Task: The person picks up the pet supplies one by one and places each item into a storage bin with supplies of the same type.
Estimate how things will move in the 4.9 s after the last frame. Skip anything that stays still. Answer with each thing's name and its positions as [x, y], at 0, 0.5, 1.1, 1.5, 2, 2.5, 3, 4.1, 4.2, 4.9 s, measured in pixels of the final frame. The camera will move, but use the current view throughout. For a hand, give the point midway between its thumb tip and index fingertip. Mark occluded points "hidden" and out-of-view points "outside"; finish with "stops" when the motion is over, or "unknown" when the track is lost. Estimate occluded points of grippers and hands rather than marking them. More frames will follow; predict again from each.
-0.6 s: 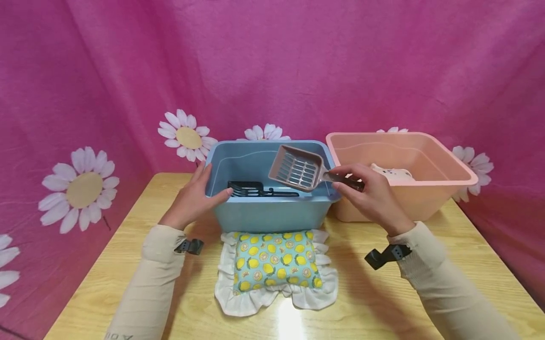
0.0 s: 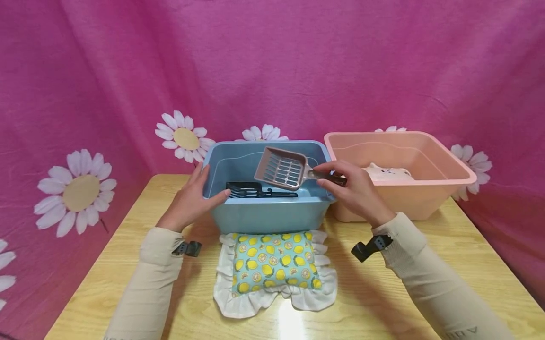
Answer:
brown litter scoop: [301, 173] [288, 174] [278, 175] [274, 175] [270, 182] [270, 186] [271, 189] [260, 194] stops
right hand: [318, 177] [305, 177] [295, 177] [291, 177] [289, 180] stops

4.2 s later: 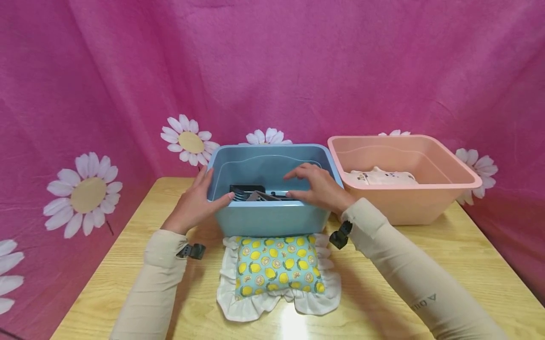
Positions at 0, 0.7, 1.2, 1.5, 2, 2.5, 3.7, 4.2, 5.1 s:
right hand: [289, 187] [291, 184] [290, 188] [289, 196] [282, 216] [277, 235] [275, 253] [273, 258] [272, 269]

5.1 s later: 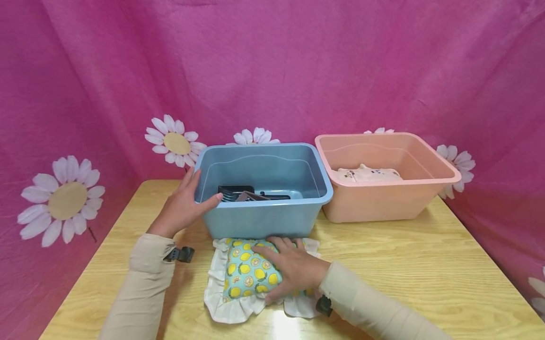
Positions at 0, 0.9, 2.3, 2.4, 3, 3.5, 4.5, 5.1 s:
lemon-print ruffled pillow: [267, 271] [269, 273] [285, 261] [289, 260] [303, 250] [314, 245] [348, 199] [361, 175]
right hand: [263, 269] [264, 267] [284, 250] [288, 248] [306, 236] [314, 233] [348, 195] [362, 172]

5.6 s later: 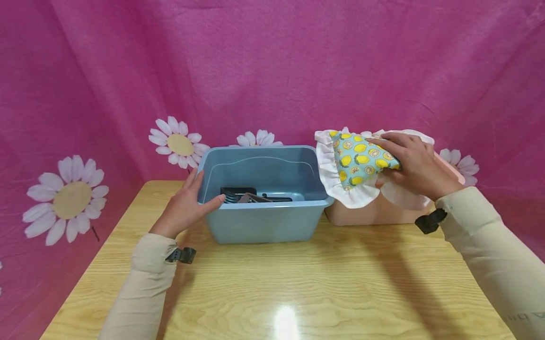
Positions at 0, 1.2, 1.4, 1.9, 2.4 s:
lemon-print ruffled pillow: [375, 161] [373, 165] [372, 166] [367, 171] hidden
right hand: [373, 160] [365, 165] [363, 167] [363, 170] unknown

